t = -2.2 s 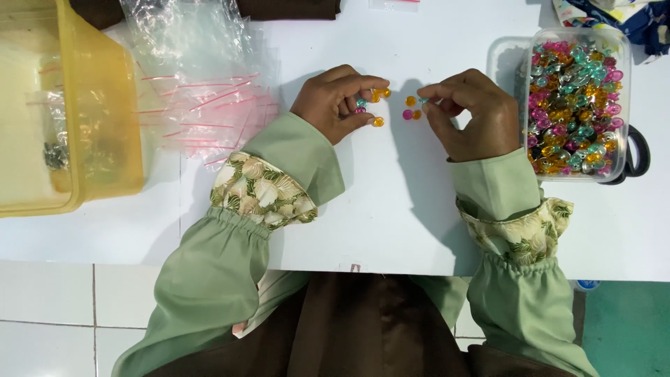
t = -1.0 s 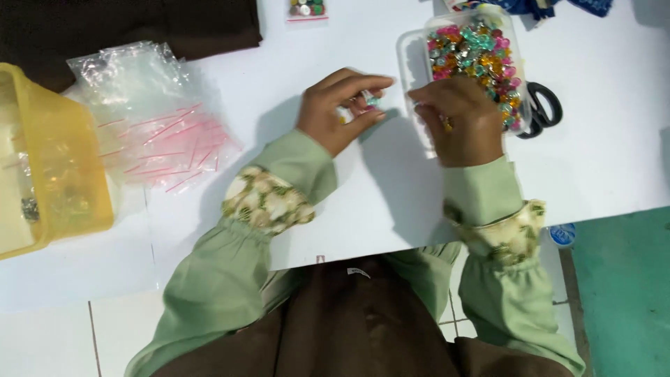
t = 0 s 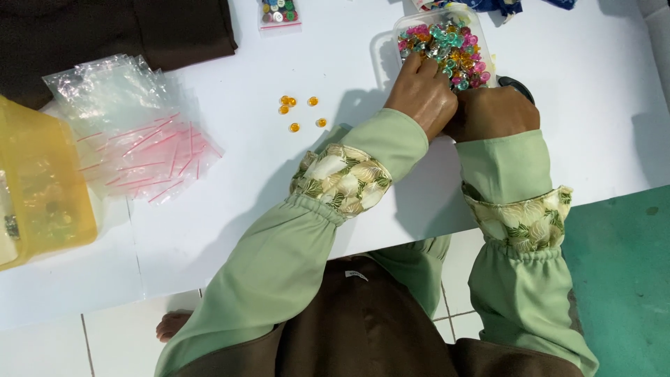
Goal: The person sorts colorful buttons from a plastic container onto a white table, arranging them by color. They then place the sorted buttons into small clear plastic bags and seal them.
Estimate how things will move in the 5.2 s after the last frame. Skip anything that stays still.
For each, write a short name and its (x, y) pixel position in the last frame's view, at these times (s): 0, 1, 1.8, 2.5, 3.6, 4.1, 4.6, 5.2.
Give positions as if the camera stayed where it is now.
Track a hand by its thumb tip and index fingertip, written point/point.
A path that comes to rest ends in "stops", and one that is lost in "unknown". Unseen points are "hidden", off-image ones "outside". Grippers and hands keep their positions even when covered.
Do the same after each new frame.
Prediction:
orange translucent button: (294, 127) (294, 127) (294, 127) (294, 127) (283, 112) stops
orange translucent button: hidden hidden (287, 127) (288, 123) (288, 123) (299, 126) (305, 123) (306, 130)
orange translucent button: hidden hidden hidden hidden (281, 110) (288, 113) (294, 116) (289, 113)
left hand: (427, 87)/(429, 108) (284, 117)/(283, 106) (295, 135)/(286, 88) (277, 114)/(276, 84) (276, 113)/(283, 100) (298, 131)/(288, 102) (298, 121)/(292, 106) (289, 114)/(289, 106)
right hand: (451, 123)/(453, 117) (315, 123)/(303, 119) (299, 106)/(295, 101) (286, 112)/(275, 111) (296, 120)/(284, 107) (323, 116)/(309, 95) (322, 105)/(315, 96) (303, 110)/(294, 105)

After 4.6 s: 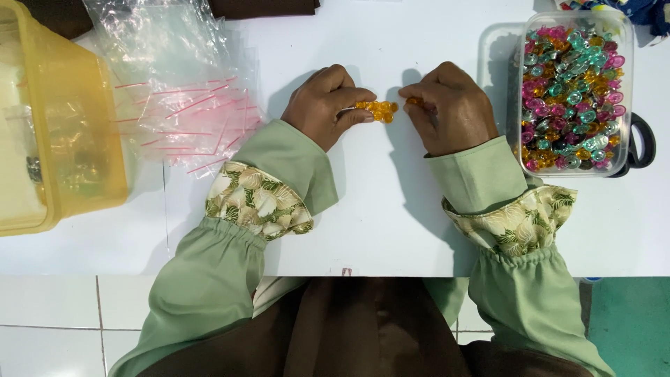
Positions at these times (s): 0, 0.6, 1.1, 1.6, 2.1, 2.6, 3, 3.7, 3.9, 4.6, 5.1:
left hand: (371, 112)/(371, 95) (367, 105)/(371, 96) (364, 105)/(369, 88) (363, 104)/(370, 89) (377, 131)/(377, 92) (415, 138)/(425, 96) (536, 145)/(538, 161) (518, 137)/(524, 140) (542, 133)/(562, 148) (516, 142)/(537, 149) (553, 150)/(557, 150)
right hand: (407, 101)/(402, 89) (386, 105)/(381, 98) (403, 111)/(404, 74) (408, 110)/(399, 89) (391, 130)/(384, 92) (434, 158)/(439, 127) (587, 167)/(572, 161) (570, 151)/(565, 143) (555, 152)/(561, 142) (579, 158)/(570, 147) (613, 157)/(603, 140)

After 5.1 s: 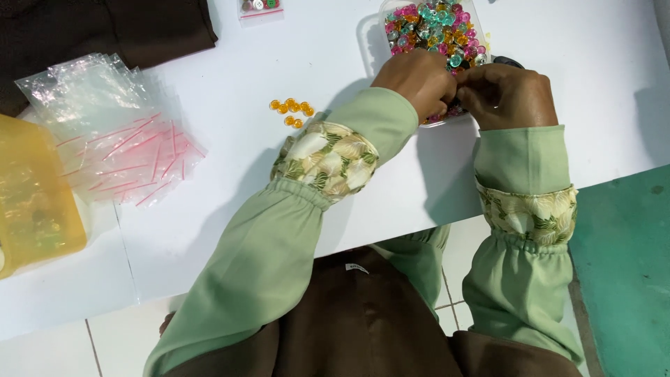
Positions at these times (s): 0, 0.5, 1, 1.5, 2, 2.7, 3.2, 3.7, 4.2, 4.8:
orange translucent button: hidden hidden hidden (274, 124) (274, 124) (263, 113) (259, 119) (261, 118) stops
left hand: (438, 103)/(441, 102) (448, 105)/(447, 97) (265, 108)/(257, 102) (265, 132)/(251, 105) (281, 121)/(262, 81) (268, 115)/(261, 81) (266, 120)/(261, 84) (254, 112)/(258, 84) (251, 115)/(259, 89) (258, 113)/(261, 92)
right hand: (466, 91)/(454, 80) (466, 84)/(461, 75) (301, 112)/(292, 100) (282, 101)/(269, 94) (289, 97)/(280, 98) (279, 99)/(267, 93) (294, 98)/(281, 86) (302, 109)/(287, 91) (298, 114)/(280, 94) (291, 107)/(274, 88)

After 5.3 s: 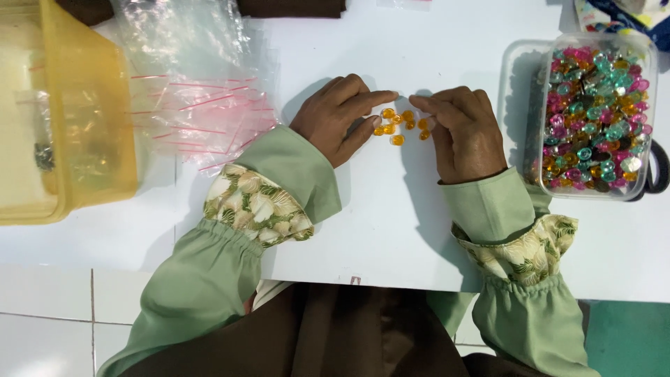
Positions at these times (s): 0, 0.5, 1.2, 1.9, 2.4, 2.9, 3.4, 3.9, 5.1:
small clear zip bag: hidden hidden hidden (201, 101) (372, 97) (369, 80) (372, 98) (372, 101) (343, 91)
left hand: (374, 115)/(395, 97) (375, 122)/(387, 99) (142, 81)/(120, 28) (160, 126)/(126, 65) (352, 88)/(348, 77) (356, 83)/(357, 77) (367, 99)/(361, 101) (391, 131)/(382, 70) (363, 105)/(356, 66)
right hand: (439, 114)/(416, 100) (425, 120)/(407, 105) (203, 109)/(162, 76) (228, 91)/(230, 100) (391, 94)/(384, 96) (405, 93)/(429, 50) (355, 128)/(372, 103) (365, 128)/(369, 123) (419, 123)/(415, 114)

